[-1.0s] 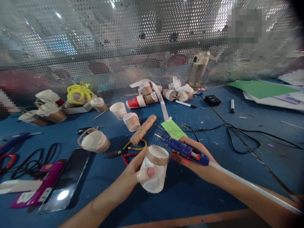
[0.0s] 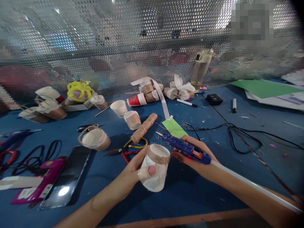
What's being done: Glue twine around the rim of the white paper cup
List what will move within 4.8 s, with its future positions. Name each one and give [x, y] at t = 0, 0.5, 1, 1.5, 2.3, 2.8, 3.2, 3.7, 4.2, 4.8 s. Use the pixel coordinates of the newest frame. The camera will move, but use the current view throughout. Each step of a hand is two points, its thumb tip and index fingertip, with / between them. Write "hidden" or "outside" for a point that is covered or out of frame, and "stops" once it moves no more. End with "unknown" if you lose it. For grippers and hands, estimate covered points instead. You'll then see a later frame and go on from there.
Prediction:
left hand: [156, 168]/[162, 150] [157, 167]/[162, 150] [157, 166]/[162, 148] [157, 167]/[162, 149] [157, 170]/[161, 153] [157, 170]/[162, 153] [157, 170]/[161, 153] [162, 174]/[165, 156] stops
right hand: [176, 155]/[180, 153] [177, 156]/[180, 153] [177, 156]/[179, 152] [176, 155]/[179, 152] [176, 154]/[178, 152] [176, 156]/[179, 152] [177, 157]/[180, 153] [178, 160]/[182, 157] [177, 160]/[182, 157] [177, 163]/[183, 156]

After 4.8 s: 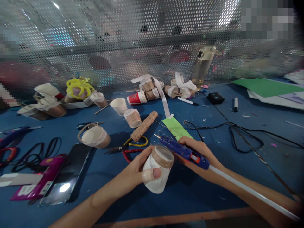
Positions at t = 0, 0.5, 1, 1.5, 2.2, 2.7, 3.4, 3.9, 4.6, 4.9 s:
right hand: [177, 161]/[184, 155] [177, 160]/[183, 155] [178, 160]/[182, 154] [178, 157]/[183, 153] [178, 156]/[184, 153] [178, 155]/[183, 153] [178, 156]/[183, 153] [182, 158]/[183, 154] stops

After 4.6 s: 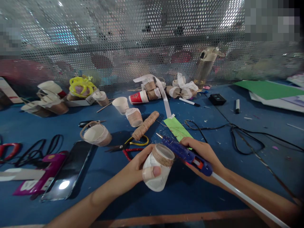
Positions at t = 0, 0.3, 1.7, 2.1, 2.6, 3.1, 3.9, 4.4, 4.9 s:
left hand: [161, 170]/[166, 152] [161, 169]/[165, 151] [163, 171]/[167, 152] [165, 173]/[168, 152] [164, 173]/[166, 150] [165, 174]/[167, 150] stops

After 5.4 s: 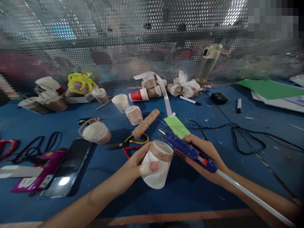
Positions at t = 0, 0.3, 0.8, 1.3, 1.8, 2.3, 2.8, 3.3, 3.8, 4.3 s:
white paper cup with twine band: [157, 165] [156, 163] [152, 158] [152, 156] [152, 155] [154, 157] [156, 156] [154, 153] [154, 155] [150, 154]
blue hot glue gun with long glue stick: [190, 151] [191, 151] [196, 154] [199, 156] [202, 162] [204, 163] [203, 162] [201, 159] [201, 159] [206, 156]
strand of brown twine: hidden hidden [168, 152] [170, 152] [171, 153] [171, 157] [174, 156] [171, 155] [171, 154] [169, 147]
left hand: [159, 165]/[165, 149] [157, 162]/[164, 146] [149, 152]/[161, 146] [148, 149]/[160, 146] [151, 150]/[160, 141] [156, 154]/[160, 144] [163, 161]/[156, 140] [155, 148]/[157, 138] [157, 156]/[161, 144] [146, 153]/[156, 139]
right hand: [183, 155]/[186, 151] [182, 154]/[185, 152] [181, 156]/[186, 153] [182, 158]/[192, 157] [184, 165]/[193, 160] [185, 164]/[194, 163] [184, 162]/[194, 160] [184, 163]/[189, 160] [181, 164]/[188, 160] [186, 159]/[193, 156]

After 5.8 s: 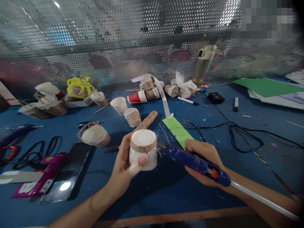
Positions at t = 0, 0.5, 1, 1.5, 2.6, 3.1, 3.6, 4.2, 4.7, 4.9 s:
white paper cup with twine band: [143, 150] [145, 149] [145, 148] [145, 147] [144, 151] [145, 150] [145, 150] [145, 151] [153, 153] [154, 153]
blue hot glue gun with long glue stick: [195, 163] [195, 168] [195, 169] [194, 168] [194, 165] [193, 164] [194, 166] [192, 157] [190, 154] [194, 153]
strand of brown twine: [166, 135] [167, 136] [167, 136] [167, 137] [167, 136] [168, 136] [168, 136] [166, 134] [168, 159] [169, 157]
left hand: [144, 156]/[138, 135] [148, 153]/[141, 134] [149, 153]/[141, 133] [149, 153]/[141, 133] [141, 150]/[143, 130] [146, 151]/[147, 133] [147, 153]/[151, 138] [146, 153]/[148, 134] [156, 157]/[153, 137] [158, 158]/[155, 139]
right hand: [185, 164]/[197, 161] [187, 163]/[197, 165] [188, 165]/[199, 164] [188, 165]/[198, 164] [188, 166]/[199, 162] [187, 165]/[197, 162] [187, 166]/[197, 163] [184, 159]/[195, 159] [171, 168]/[174, 155] [174, 163]/[179, 157]

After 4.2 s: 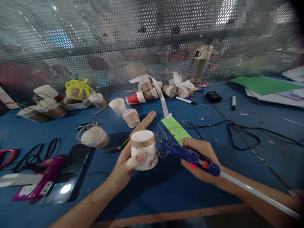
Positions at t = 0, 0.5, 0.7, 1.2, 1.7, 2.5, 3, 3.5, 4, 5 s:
white paper cup with twine band: [143, 151] [151, 153] [152, 153] [153, 155] [153, 157] [155, 160] stops
blue hot glue gun with long glue stick: [190, 156] [187, 152] [192, 152] [198, 143] [191, 141] [184, 140] [183, 140] [182, 140] [184, 139] [183, 143]
strand of brown twine: [164, 134] [166, 158] [167, 156] [169, 152] stops
left hand: [145, 153]/[146, 134] [154, 157]/[152, 137] [156, 158]/[153, 139] [159, 159]/[155, 142] [158, 157]/[156, 143] [156, 164]/[157, 145] [157, 165]/[156, 144] [161, 165]/[160, 148] [158, 163]/[156, 144] [160, 164]/[160, 146]
right hand: [182, 158]/[193, 158] [169, 168]/[172, 154] [172, 162]/[177, 156] [175, 155]/[181, 151] [171, 152]/[175, 154] [169, 158]/[176, 155] [170, 158]/[176, 156] [168, 154]/[174, 155] [170, 151]/[174, 154] [169, 157]/[175, 149]

